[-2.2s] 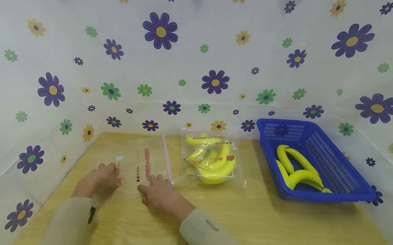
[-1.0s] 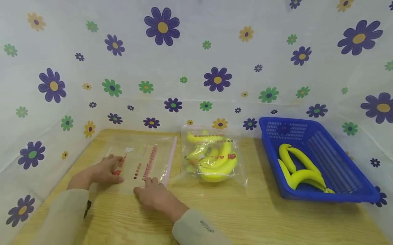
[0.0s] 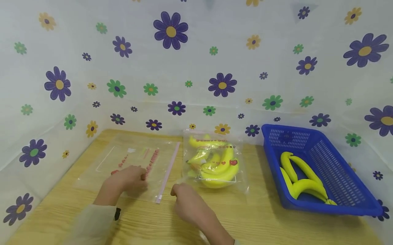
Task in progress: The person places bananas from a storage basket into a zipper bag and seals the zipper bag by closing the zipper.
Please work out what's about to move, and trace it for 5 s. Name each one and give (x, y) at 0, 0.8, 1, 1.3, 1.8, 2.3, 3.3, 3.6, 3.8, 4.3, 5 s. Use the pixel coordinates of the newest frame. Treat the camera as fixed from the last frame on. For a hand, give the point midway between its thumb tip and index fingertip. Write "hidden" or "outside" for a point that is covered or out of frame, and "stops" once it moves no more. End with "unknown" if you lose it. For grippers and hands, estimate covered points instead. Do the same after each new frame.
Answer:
clear zipper bag with pink zip: (130, 167) (131, 164) (131, 164) (127, 162) (121, 164) (130, 155) (155, 165) (156, 166) (157, 165) (158, 168) (159, 155)
left hand: (143, 180) (156, 179) (155, 179) (148, 171) (148, 166) (152, 164) (170, 177) (171, 175) (171, 169) (172, 155) (180, 147)
right hand: (173, 193) (183, 188) (183, 188) (182, 187) (178, 189) (180, 187) (184, 164) (187, 164) (186, 164) (187, 166) (194, 163)

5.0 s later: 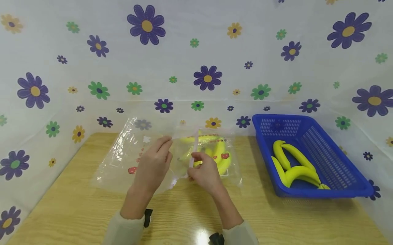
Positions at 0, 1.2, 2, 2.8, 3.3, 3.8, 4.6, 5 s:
clear zipper bag with pink zip: (146, 155) (175, 158) (167, 153) (192, 154) (175, 158) (181, 156) (177, 158) (174, 158)
left hand: (166, 145) (170, 143) (171, 137) (168, 137) (178, 139) stops
right hand: (184, 160) (194, 154) (202, 152) (212, 145) (210, 149) (211, 151) (281, 154) (284, 169)

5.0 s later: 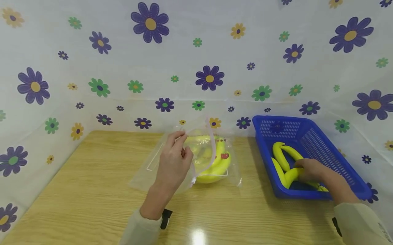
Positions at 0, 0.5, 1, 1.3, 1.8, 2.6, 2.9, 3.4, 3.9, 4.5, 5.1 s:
yellow banana bunch: (301, 174) (301, 173) (304, 164) (305, 157) (305, 145) (263, 135) (233, 142) (219, 147) stops
left hand: (182, 140) (181, 139) (181, 139) (181, 139) (180, 139) (179, 138) (180, 139) (181, 140) (183, 141) (190, 146) (191, 150)
right hand: (283, 170) (285, 169) (294, 162) (297, 156) (295, 143) (254, 139) (227, 149) (218, 150) (218, 147) stops

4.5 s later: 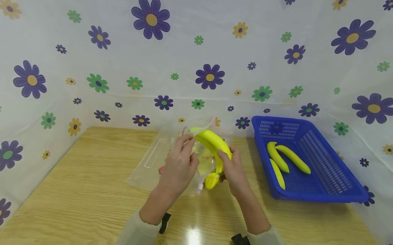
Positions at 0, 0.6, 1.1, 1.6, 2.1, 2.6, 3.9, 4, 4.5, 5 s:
clear zipper bag with pink zip: (172, 157) (172, 157) (175, 156) (173, 157) (169, 158) (169, 162) (168, 164) stops
yellow banana bunch: (216, 147) (215, 147) (215, 146) (209, 151) (201, 155) (193, 156) (173, 163) (169, 163) (163, 165) (161, 166)
right hand: (214, 147) (214, 147) (217, 146) (207, 152) (204, 154) (201, 156) (197, 155) (196, 156) stops

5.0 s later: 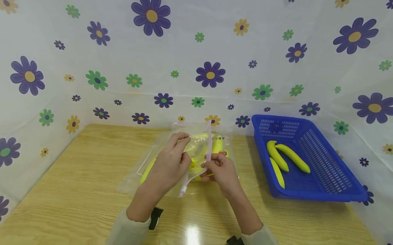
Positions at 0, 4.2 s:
clear zipper bag with pink zip: (168, 165) (159, 169)
yellow banana bunch: (161, 165) (145, 173)
single yellow banana: (276, 156) (290, 150)
right hand: (198, 157) (282, 157)

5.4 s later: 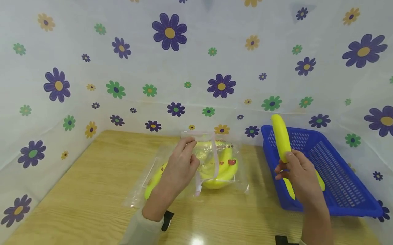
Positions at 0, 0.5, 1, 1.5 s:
single yellow banana: (282, 140) (247, 149) (234, 157) (221, 164)
right hand: (272, 150) (244, 159) (237, 166) (227, 172)

